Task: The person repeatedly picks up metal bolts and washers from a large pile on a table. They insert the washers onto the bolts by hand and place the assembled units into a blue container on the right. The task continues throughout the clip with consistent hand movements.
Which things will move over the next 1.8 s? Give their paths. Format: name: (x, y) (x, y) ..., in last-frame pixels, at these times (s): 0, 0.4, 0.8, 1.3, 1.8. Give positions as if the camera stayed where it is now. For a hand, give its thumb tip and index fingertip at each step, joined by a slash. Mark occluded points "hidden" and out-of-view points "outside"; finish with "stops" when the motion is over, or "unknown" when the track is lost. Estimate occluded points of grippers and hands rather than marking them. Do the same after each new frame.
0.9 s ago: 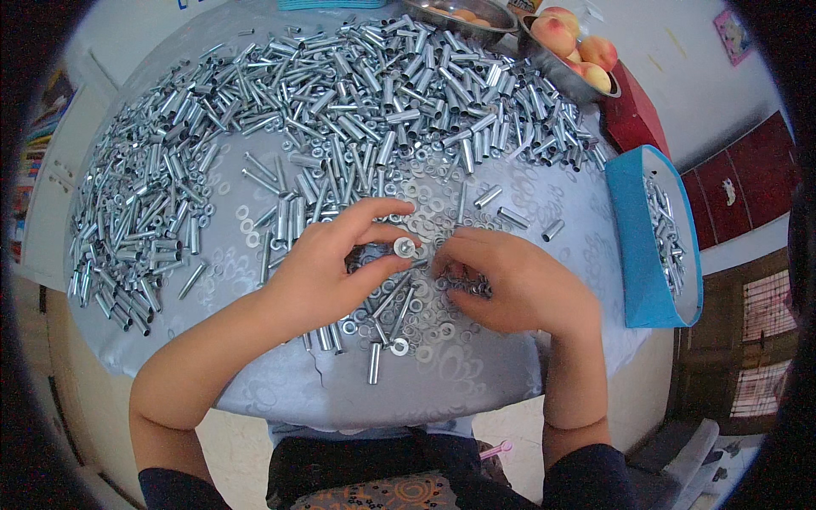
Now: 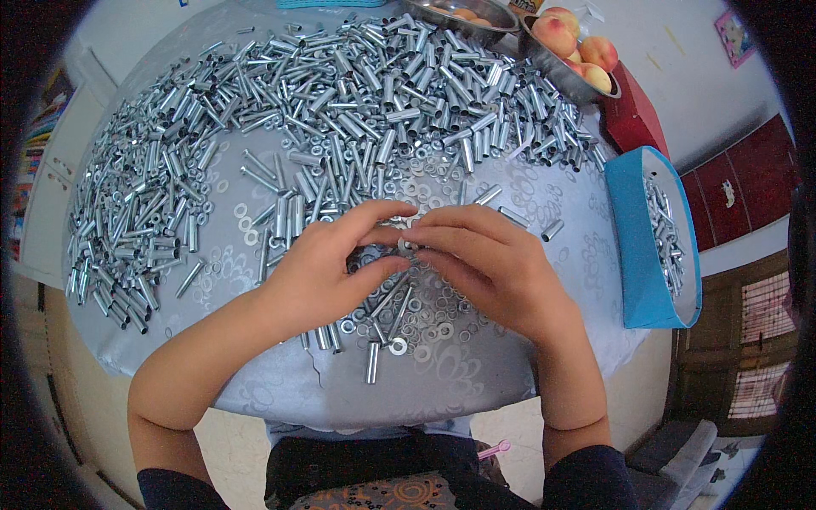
left hand: (395, 268)/(405, 210) (396, 265)/(403, 212) (392, 261)/(398, 221) (398, 265)/(410, 234) (408, 276)/(412, 228)

